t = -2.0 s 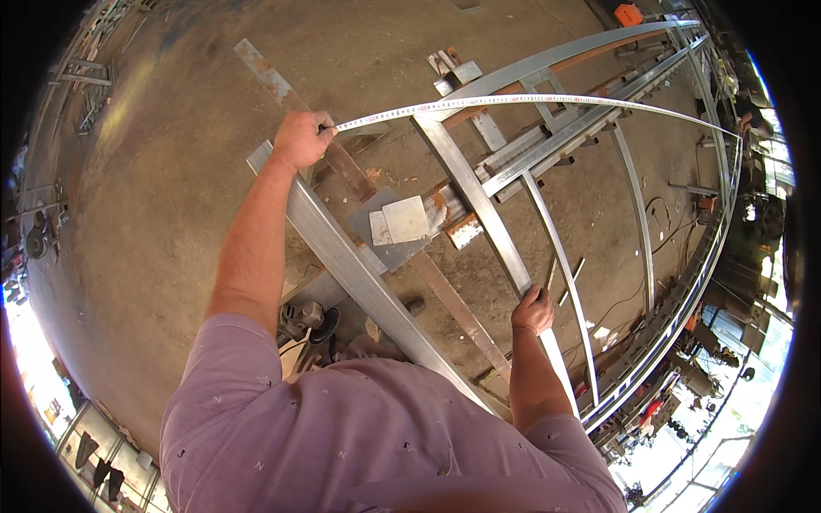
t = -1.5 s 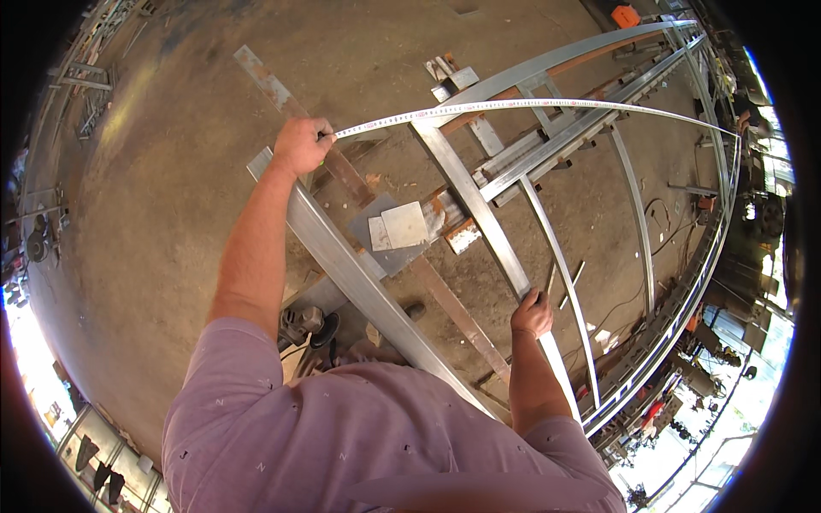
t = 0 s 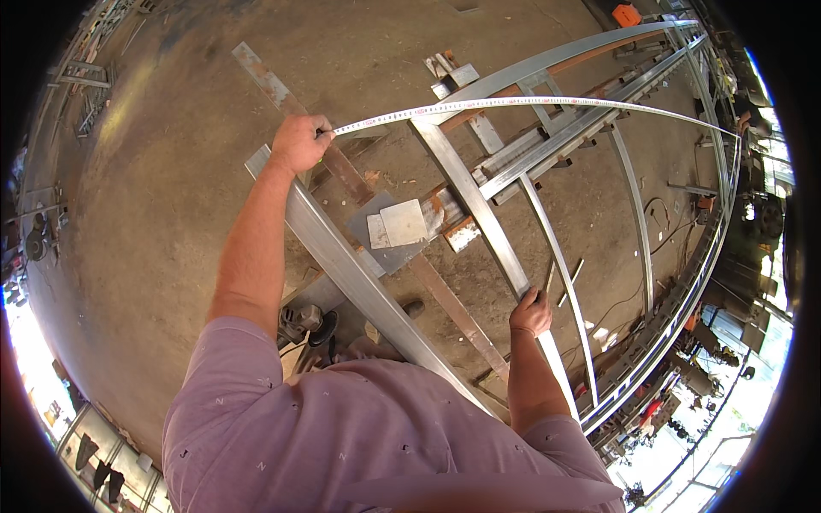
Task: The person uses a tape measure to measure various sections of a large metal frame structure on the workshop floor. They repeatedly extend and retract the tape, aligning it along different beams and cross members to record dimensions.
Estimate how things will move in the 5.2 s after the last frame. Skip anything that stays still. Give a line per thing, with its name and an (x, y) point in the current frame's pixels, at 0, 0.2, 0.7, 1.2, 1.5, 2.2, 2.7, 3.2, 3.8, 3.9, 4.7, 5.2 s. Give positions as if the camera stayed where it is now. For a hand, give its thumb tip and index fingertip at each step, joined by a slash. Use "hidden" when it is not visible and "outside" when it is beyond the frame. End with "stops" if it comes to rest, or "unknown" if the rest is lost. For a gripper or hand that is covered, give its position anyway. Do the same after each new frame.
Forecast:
green and black tape measure: (317, 139) (317, 138) (308, 145) (298, 137) (297, 156) (424, 319) (491, 374) (493, 379) (492, 391) stops
left hand: (330, 135)/(327, 134) (330, 135)/(327, 134) (321, 138)/(318, 134) (312, 126)/(307, 125) (315, 143)/(312, 141) (444, 315)/(438, 308) (472, 364)/(467, 337) (405, 323)/(412, 282) (410, 334)/(416, 294) stops
right hand: (532, 287)/(533, 295) (532, 287)/(533, 295) (522, 287)/(525, 294) (511, 274)/(515, 282) (513, 269)/(518, 271) (488, 344)/(475, 333) (509, 363)/(499, 360) (510, 372)/(503, 368) (509, 383)/(503, 382) stops

